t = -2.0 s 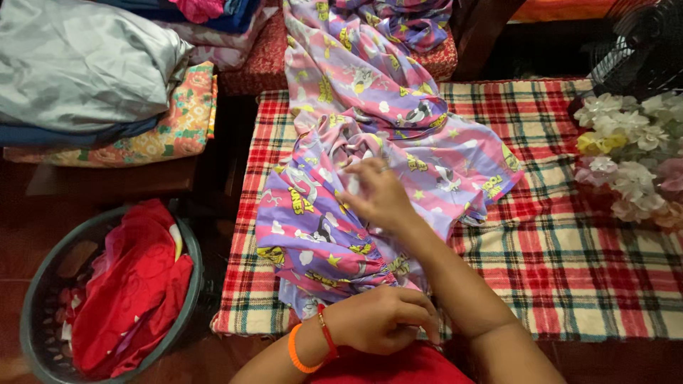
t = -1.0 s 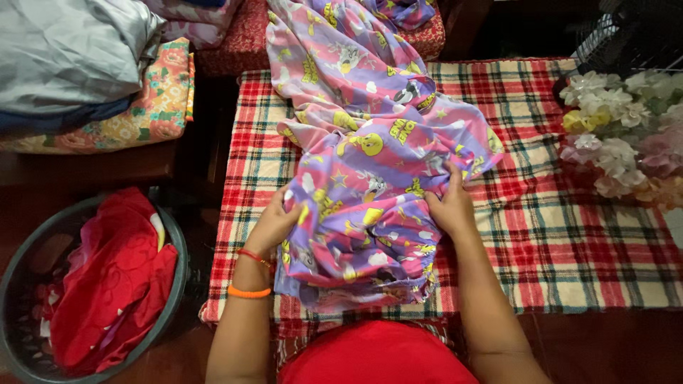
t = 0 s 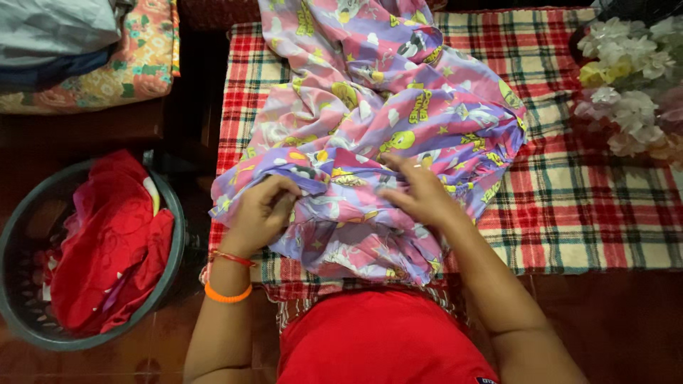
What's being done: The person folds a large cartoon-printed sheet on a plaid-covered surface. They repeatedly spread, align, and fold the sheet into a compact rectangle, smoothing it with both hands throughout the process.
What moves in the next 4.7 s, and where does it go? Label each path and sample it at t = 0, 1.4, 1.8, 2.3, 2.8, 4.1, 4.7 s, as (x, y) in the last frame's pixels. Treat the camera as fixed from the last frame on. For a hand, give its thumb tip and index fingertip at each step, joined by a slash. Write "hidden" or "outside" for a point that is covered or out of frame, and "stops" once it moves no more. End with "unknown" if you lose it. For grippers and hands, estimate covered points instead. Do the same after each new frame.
pink and purple cartoon-printed sheet: (368, 128) (383, 135) (374, 147) (379, 154) (358, 201) (344, 151) (359, 135)
left hand: (291, 198)/(295, 191) (243, 214)/(237, 186) (173, 173)/(171, 170) (121, 226)/(103, 201) (212, 238)/(209, 213) (237, 204)/(231, 176) (389, 206)/(397, 189)
right hand: (390, 190)/(390, 164) (456, 239)/(451, 230) (511, 186)/(514, 160) (462, 256)/(459, 234) (506, 250)/(493, 243) (485, 169)/(491, 165) (432, 247)/(425, 237)

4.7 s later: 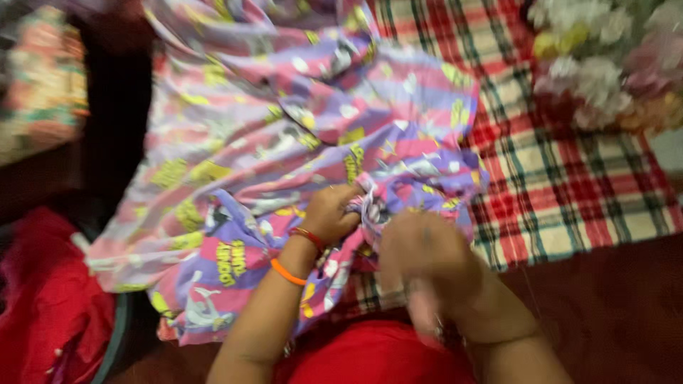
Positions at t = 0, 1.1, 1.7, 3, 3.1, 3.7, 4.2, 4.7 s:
pink and purple cartoon-printed sheet: (309, 149) (305, 154) (302, 155) (310, 147) (310, 144) (319, 153) (317, 169) (327, 167)
left hand: (358, 214)/(363, 195) (385, 261)/(393, 235) (384, 255)/(397, 237) (385, 256)/(400, 236) (386, 257)/(401, 237) (381, 254)/(397, 236) (369, 257)/(375, 196) (220, 239)/(223, 230)
right hand: (395, 262)/(387, 252) (409, 161)/(414, 152) (351, 116)/(358, 109) (418, 42)/(425, 50) (442, 32)/(446, 41) (465, 110)/(466, 101) (424, 228)/(422, 197) (448, 228)/(440, 194)

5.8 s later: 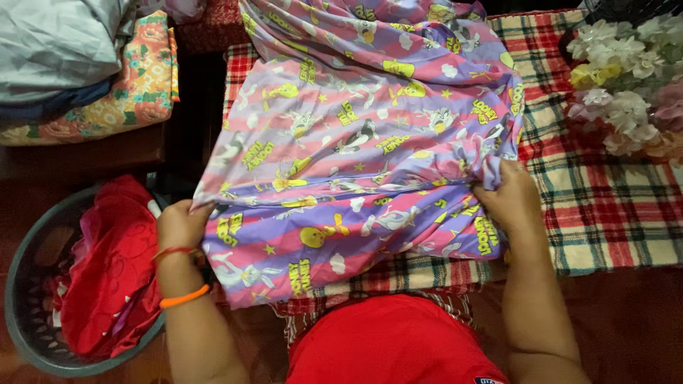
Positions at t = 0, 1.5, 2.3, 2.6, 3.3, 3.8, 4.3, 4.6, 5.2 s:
pink and purple cartoon-printed sheet: (368, 139) (380, 134) (369, 148) (364, 165) (364, 148) (373, 129) (374, 124) (374, 123) (371, 132)
left hand: (213, 206)/(203, 208) (272, 113)/(275, 119) (222, 128)/(205, 113) (235, 209)/(231, 190) (209, 273)/(227, 269) (188, 79)/(181, 70) (236, 198)/(232, 201) (255, 209)/(251, 210) (211, 216)/(206, 216)
right hand: (477, 188)/(490, 166) (464, 166)/(472, 159) (470, 166)/(479, 157) (471, 169)/(481, 151) (514, 199)/(513, 169) (499, 97)/(529, 67) (481, 210)/(480, 177) (488, 195)/(477, 172) (509, 214)/(501, 187)

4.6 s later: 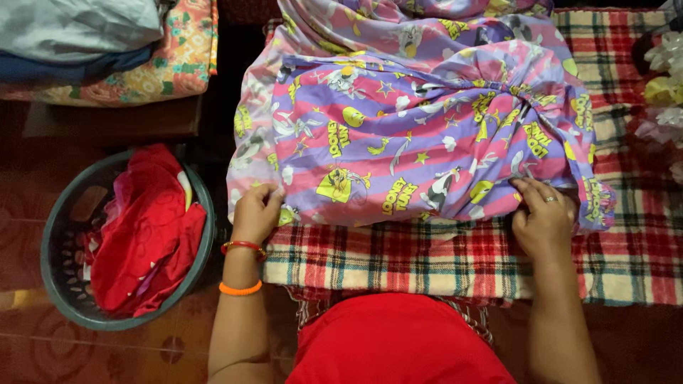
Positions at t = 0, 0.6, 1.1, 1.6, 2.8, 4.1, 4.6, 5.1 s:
pink and purple cartoon-printed sheet: (411, 117) (408, 127) (414, 120) (401, 148) (409, 121) (402, 134) (409, 138) (417, 133)
left hand: (278, 193)/(274, 193) (235, 195)/(229, 195) (230, 170)/(236, 179) (228, 223)/(226, 214) (240, 56)/(233, 49) (206, 191)/(209, 196) (190, 203)/(196, 212) (243, 222)/(217, 193)
right hand: (522, 208)/(515, 182) (544, 231)/(539, 201) (559, 216)/(550, 195) (555, 264)/(535, 239) (593, 74)/(609, 50) (578, 207)/(591, 208) (490, 216)/(511, 187) (506, 223)/(523, 195)

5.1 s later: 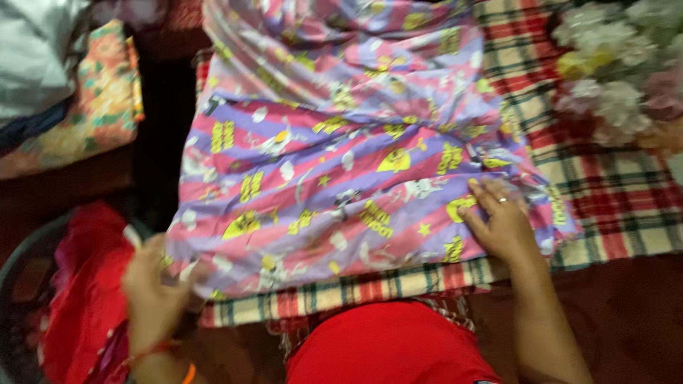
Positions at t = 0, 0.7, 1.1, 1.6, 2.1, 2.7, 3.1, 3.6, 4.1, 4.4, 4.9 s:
pink and purple cartoon-printed sheet: (357, 144) (349, 127) (349, 144) (355, 142) (342, 114) (333, 107) (336, 118) (342, 121) (335, 114) stops
left hand: (204, 270)/(170, 247) (254, 245)/(275, 224) (258, 301)/(266, 286) (308, 188)/(307, 161) (312, 120)/(315, 115) (308, 122)/(308, 114) (204, 63)/(203, 63) (192, 49)/(194, 51) (162, 44)/(191, 50) (162, 40)/(154, 29) (158, 57)/(171, 68)
right hand: (460, 210)/(469, 180) (478, 153)/(506, 136) (507, 174)/(526, 163) (456, 143)/(467, 122) (386, 67)/(392, 58) outside outside/(464, 1) (485, 28)/(479, 24) (472, 27)/(484, 7) (492, 18)/(495, 5) (445, 10)/outside

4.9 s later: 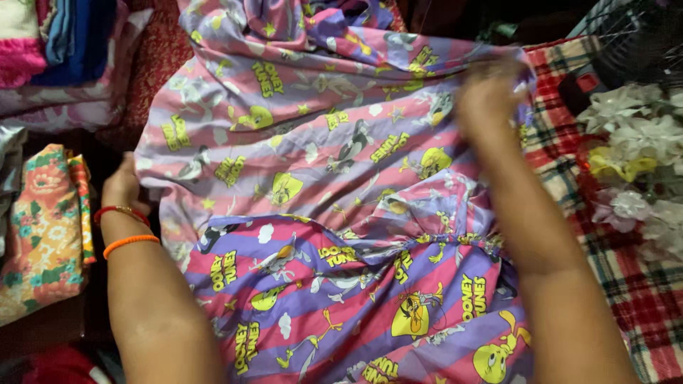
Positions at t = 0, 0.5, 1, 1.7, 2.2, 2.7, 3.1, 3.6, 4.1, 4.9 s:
pink and purple cartoon-printed sheet: (341, 203) (335, 211) (336, 223) (358, 307) (382, 310) (378, 307) (378, 313) (387, 345) (375, 320) (376, 250)
left hand: (132, 153)/(148, 159) (110, 160)/(96, 160) (275, 232)/(261, 210) (277, 348)/(252, 306) outside outside outside outside outside (188, 358)/(163, 365)
right hand: (464, 83)/(478, 58) (408, 110)/(418, 80) (389, 207)/(385, 178) (495, 297)/(484, 260) (511, 347)/(510, 295) outside/(515, 371) outside/(527, 365) outside (623, 347)/(576, 306) (532, 331)/(522, 289)

